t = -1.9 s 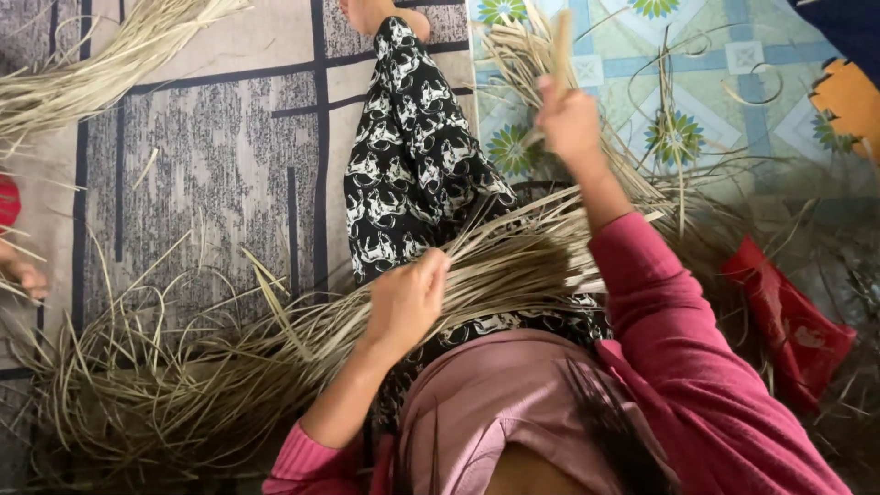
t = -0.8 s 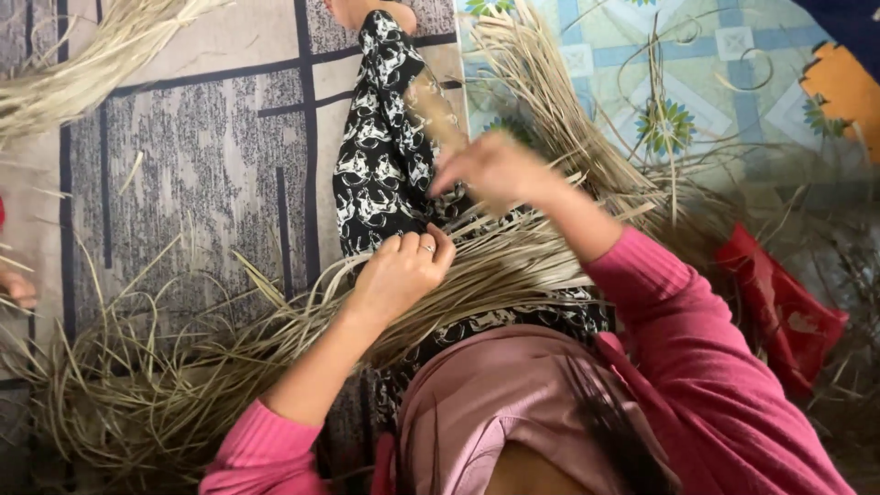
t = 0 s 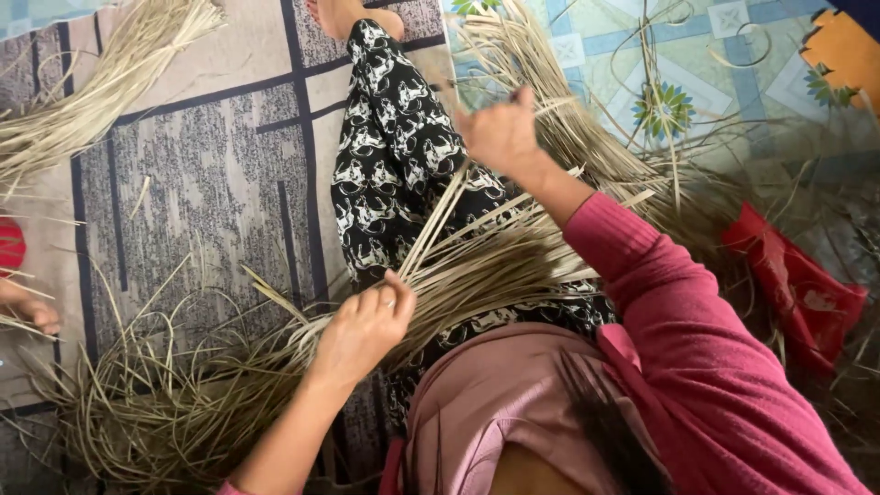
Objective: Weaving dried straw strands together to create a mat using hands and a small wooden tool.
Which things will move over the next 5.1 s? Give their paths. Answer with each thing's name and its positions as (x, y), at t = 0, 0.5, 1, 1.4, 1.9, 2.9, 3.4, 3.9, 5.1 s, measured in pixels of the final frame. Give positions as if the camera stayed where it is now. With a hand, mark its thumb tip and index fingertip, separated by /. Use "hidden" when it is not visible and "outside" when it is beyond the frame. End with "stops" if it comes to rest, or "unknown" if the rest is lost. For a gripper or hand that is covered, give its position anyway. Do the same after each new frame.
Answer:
flat wooden scraping tool: (463, 110) (393, 175) (419, 160) (405, 183) (594, 2) (412, 166) (401, 195) (455, 96) (553, 44)
dried straw strand: (435, 223) (412, 228) (431, 226) (427, 235) (433, 214) (424, 227) (414, 241) (447, 204) (455, 237)
left hand: (384, 287)/(386, 270) (413, 231)/(415, 229) (433, 239)/(431, 239) (424, 248)/(430, 246) (416, 253)/(420, 258) (418, 240)/(422, 243) (420, 248)/(421, 246) (436, 245)/(438, 252) (439, 281)/(447, 290)
right hand: (464, 123)/(451, 103) (389, 198)/(426, 216) (418, 185)/(427, 218) (398, 194)/(413, 193) (573, 19)/(564, 43) (419, 200)/(424, 217) (405, 226)/(422, 232) (452, 125)/(453, 114) (537, 59)/(533, 81)

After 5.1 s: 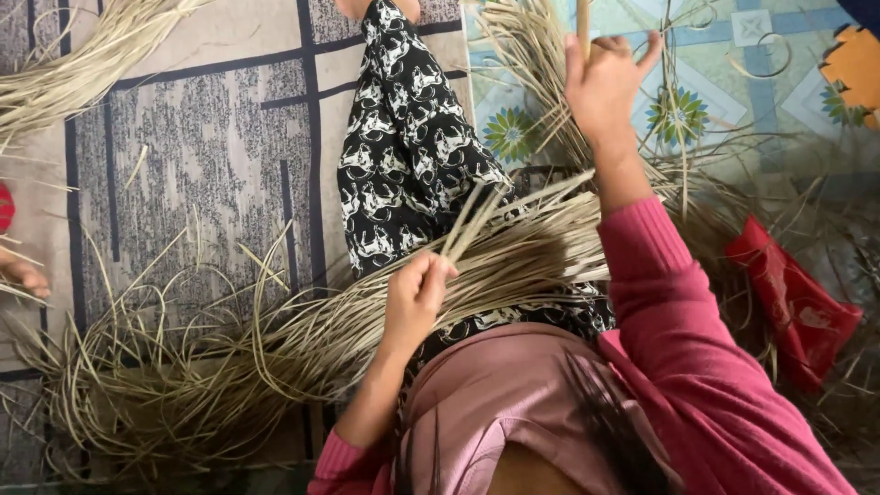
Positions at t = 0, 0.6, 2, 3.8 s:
flat wooden scraping tool: (583, 30) (419, 190) (587, 15) (399, 286)
dried straw strand: (467, 224) (445, 235) (496, 199) (440, 219)
left hand: (447, 268)/(455, 277) (451, 246)/(457, 243) (430, 300)/(438, 303) (432, 255)/(426, 259)
right hand: (565, 45)/(558, 68) (421, 209)/(445, 211) (583, 5)/(583, 34) (415, 277)/(402, 251)

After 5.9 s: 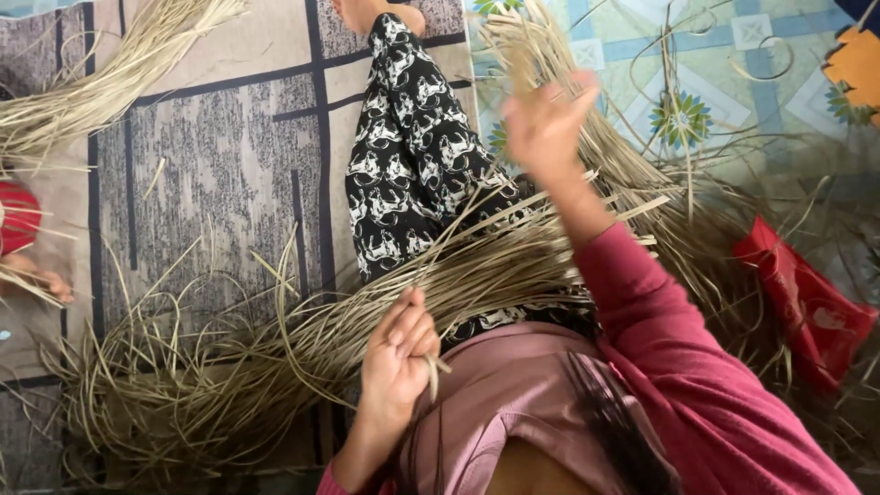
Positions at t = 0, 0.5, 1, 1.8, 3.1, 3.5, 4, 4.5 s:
flat wooden scraping tool: (524, 80) (409, 260) (472, 133) (397, 231) (419, 204) (410, 205) (475, 119) (381, 235)
dried straw strand: (454, 231) (439, 281) (450, 243) (434, 277) (443, 271) (442, 272) (447, 255) (412, 281)
left hand: (406, 295)/(416, 296) (418, 276)/(418, 283) (422, 288)/(437, 289) (437, 289)/(434, 288) (442, 277)/(439, 295) (439, 283)/(443, 302) (410, 325)/(421, 328) (412, 294)/(406, 312)
right hand: (520, 92)/(524, 103) (410, 273)/(417, 262) (457, 145)/(453, 128) (411, 262)/(437, 269) (430, 254)/(455, 275) (415, 233)/(439, 243) (474, 144)/(474, 134) (393, 259)/(384, 233)

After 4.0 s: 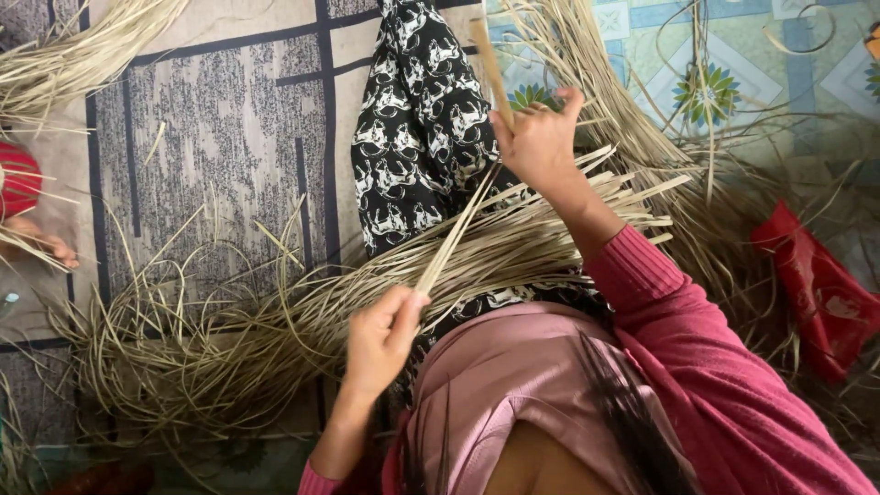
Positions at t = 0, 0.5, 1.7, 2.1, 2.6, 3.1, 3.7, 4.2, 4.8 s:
flat wooden scraping tool: (496, 80) (390, 203) (424, 142) (494, 104) (440, 164) (436, 169) (507, 67) (457, 263) (606, 63)
dried straw strand: (459, 227) (422, 253) (416, 231) (457, 203) (461, 217) (460, 232) (484, 210) (470, 180) (493, 231)
left hand: (418, 299)/(429, 303) (420, 266)/(413, 285) (389, 236)/(364, 210) (289, 253)/(258, 214) (468, 215)/(466, 219) (460, 237)/(470, 242) (465, 261)/(471, 273) (439, 226)/(447, 226) (449, 259)/(459, 268)
right hand: (493, 108)/(494, 97) (402, 229)/(395, 201) (435, 162)/(442, 158) (493, 133)/(496, 144) (451, 191)/(464, 192) (443, 202)/(454, 200) (512, 94)/(521, 112) (432, 240)/(427, 218) (572, 80)/(608, 74)

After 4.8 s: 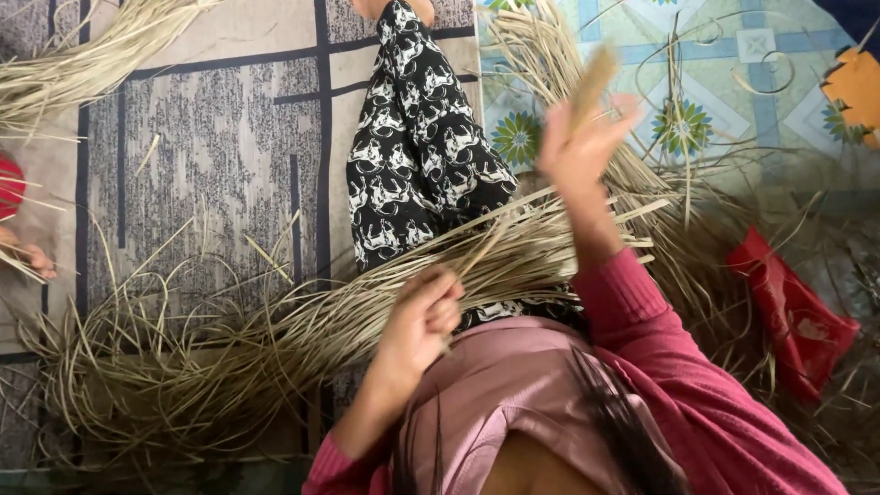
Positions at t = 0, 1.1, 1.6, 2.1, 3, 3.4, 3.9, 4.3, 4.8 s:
flat wooden scraping tool: (587, 96) (459, 168) (623, 123) (434, 176) (509, 158) (470, 240) (526, 170) (541, 199) (520, 174)
dried straw strand: (484, 247) (421, 211) (423, 213) (244, 220) (259, 277) (348, 300) (487, 211) hidden hidden
bundle of curly straw strands: (355, 309) (355, 309) (355, 309) (355, 309) (355, 309) (355, 309) (355, 309) (383, 294) (393, 293)
left hand: (441, 274)/(451, 283) (411, 253)/(412, 254) (279, 313)/(289, 298) (124, 262)/(127, 263) outside (181, 368)/(194, 376) (441, 233)/(442, 214) (494, 250)/(504, 227) (513, 270)/(512, 251)
right hand: (556, 110)/(589, 106) (460, 197)/(445, 218) (608, 106)/(608, 122) (434, 190)/(418, 165) (500, 174)/(504, 171) (501, 232)/(501, 220) (539, 196)/(542, 180) (559, 214)/(569, 212) (517, 202)/(515, 209)

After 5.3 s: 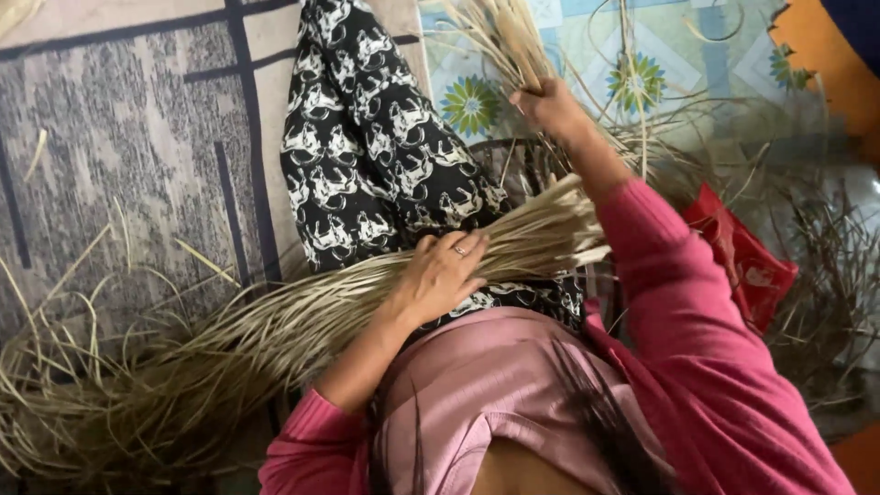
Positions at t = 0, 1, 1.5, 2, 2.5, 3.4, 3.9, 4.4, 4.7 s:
flat wooden scraping tool: (524, 66) (549, 100) (507, 37) (512, 58) (524, 90) outside (471, 115) (525, 63) (742, 42)
dried straw strand: hidden hidden hidden (485, 53) (429, 69) (114, 18) (241, 39) (462, 148) (383, 139)
bundle of curly straw strands: (323, 313) (325, 310) (321, 289) (301, 261) (275, 287) stops
left hand: (483, 278)/(484, 234) (481, 274)/(482, 235) (480, 269)/(478, 230) (466, 231)/(466, 209) (421, 69)/(398, 48) (69, 115)/(74, 97) (173, 97)/(185, 62) (371, 174)/(396, 187) outside/(26, 259)
right hand: (519, 101)/(515, 99) (562, 116)/(566, 118) (507, 63)/(516, 69) (534, 74)/(540, 71) (539, 101)/(548, 104) (650, 6)/outside (489, 119)/(470, 123) (542, 85)/(471, 72) (732, 33)/(709, 43)

